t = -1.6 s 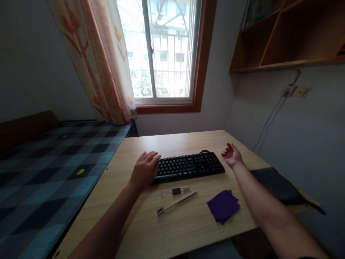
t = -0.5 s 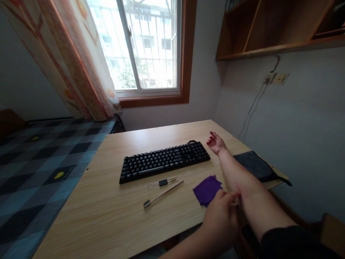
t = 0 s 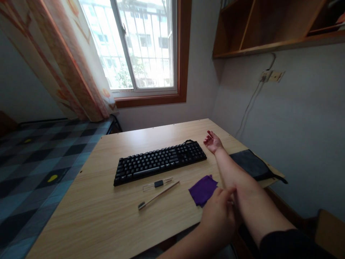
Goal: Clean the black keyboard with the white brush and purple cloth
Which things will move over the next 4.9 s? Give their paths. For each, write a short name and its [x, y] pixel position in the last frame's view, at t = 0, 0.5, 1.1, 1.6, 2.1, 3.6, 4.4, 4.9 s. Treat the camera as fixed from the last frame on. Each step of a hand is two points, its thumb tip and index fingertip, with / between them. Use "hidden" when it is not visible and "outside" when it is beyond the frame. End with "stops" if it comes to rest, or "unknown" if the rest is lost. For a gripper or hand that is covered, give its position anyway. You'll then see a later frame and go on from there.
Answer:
purple cloth: [203, 190] [203, 190] [209, 185] [209, 183] [200, 193] [155, 137] [150, 143] [152, 141]
left hand: [229, 206]/[236, 189] [219, 198]/[223, 192] [205, 198]/[205, 197] [207, 191]/[205, 196] [199, 180]/[199, 187] [155, 130]/[154, 130] [153, 136]/[149, 139] [147, 129]/[143, 134]
right hand: [210, 130]/[209, 132] [211, 130]/[209, 131] [210, 131]/[210, 132] [210, 114]/[212, 116] [216, 97]/[211, 94] [153, 128]/[155, 132] [154, 131]/[149, 125] [155, 139]/[160, 137]

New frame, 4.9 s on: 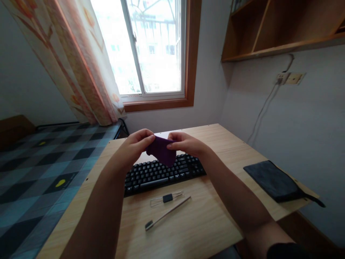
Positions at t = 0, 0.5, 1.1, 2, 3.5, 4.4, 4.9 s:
purple cloth: [162, 150] [168, 146] [167, 140] [171, 144] [165, 139] [160, 139] [157, 139]
left hand: [158, 138]/[154, 143] [156, 127]/[162, 133] [163, 136]/[163, 128] [163, 142]/[163, 139] [153, 136]/[154, 131] [149, 135]/[148, 132] [146, 132]/[148, 131]
right hand: [166, 149]/[171, 145] [171, 136]/[175, 131] [174, 136]/[174, 128] unknown

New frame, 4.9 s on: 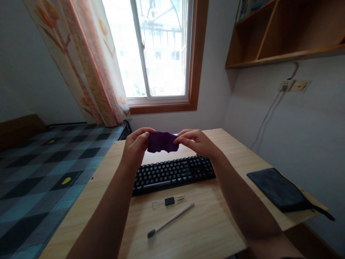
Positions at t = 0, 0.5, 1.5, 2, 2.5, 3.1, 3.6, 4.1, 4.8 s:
purple cloth: [162, 142] [161, 145] [180, 143] [193, 137] [193, 136] [194, 135] [195, 137] [197, 139] [145, 158]
left hand: [152, 134]/[155, 133] [163, 139]/[159, 136] [173, 148]/[181, 144] [222, 241]/[233, 209] [233, 252]/[243, 213] [231, 249]/[237, 208] [158, 161]/[157, 159] [158, 180]/[158, 168] [162, 186]/[166, 177]
right hand: [179, 142]/[174, 144] [179, 135]/[173, 129] [177, 138]/[175, 137] [192, 134]/[190, 131] [193, 133]/[190, 130] [194, 131]/[191, 129] [194, 133]/[194, 132] [195, 132]/[196, 135] [144, 159]/[145, 161]

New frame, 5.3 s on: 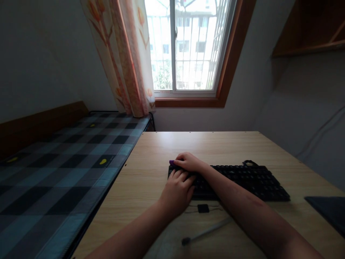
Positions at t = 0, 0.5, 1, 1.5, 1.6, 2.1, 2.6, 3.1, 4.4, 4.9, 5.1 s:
left hand: [193, 187]/[198, 178] [193, 187]/[197, 179] [193, 187]/[197, 179] [193, 187]/[197, 179] [193, 187]/[197, 179] [193, 187]/[197, 180] [193, 188]/[197, 179] [192, 187]/[192, 184] [193, 188]/[188, 190] stops
right hand: [173, 162]/[177, 168] [172, 164]/[172, 169] [172, 164]/[172, 169] [173, 162]/[175, 167] [173, 161]/[174, 167] [172, 160]/[169, 161] [170, 164]/[167, 168] [173, 159]/[173, 164] [175, 165]/[173, 166] [174, 162]/[172, 163] [173, 160]/[171, 161]

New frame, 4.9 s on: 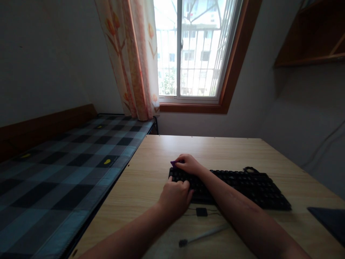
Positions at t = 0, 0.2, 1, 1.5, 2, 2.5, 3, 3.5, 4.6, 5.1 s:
purple cloth: [174, 163] [173, 162] [173, 171] [171, 172] [170, 170] [170, 171] [172, 169] stops
right hand: [175, 164]/[173, 165] [174, 163]/[172, 163] [175, 167]/[170, 167] [170, 170]/[170, 170] [169, 170]/[173, 169] [173, 169]/[166, 171] [175, 170]/[167, 169] [175, 168]/[169, 168] [173, 169]/[170, 168] [172, 164]/[172, 164]

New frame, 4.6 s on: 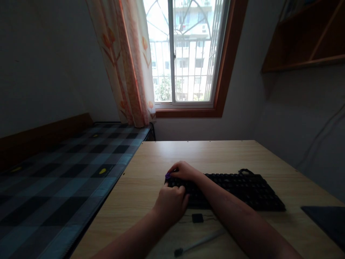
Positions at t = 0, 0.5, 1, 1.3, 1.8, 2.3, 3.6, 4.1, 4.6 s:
purple cloth: [168, 176] [168, 174] [189, 160] [188, 174] [177, 177] [175, 178] stops
right hand: [170, 175]/[166, 175] [168, 170]/[168, 170] [182, 160]/[186, 151] [183, 174]/[179, 173] [177, 174]/[175, 174] [177, 177]/[176, 176] [177, 177]/[174, 174] [177, 178]/[172, 177] [178, 177]/[172, 177]

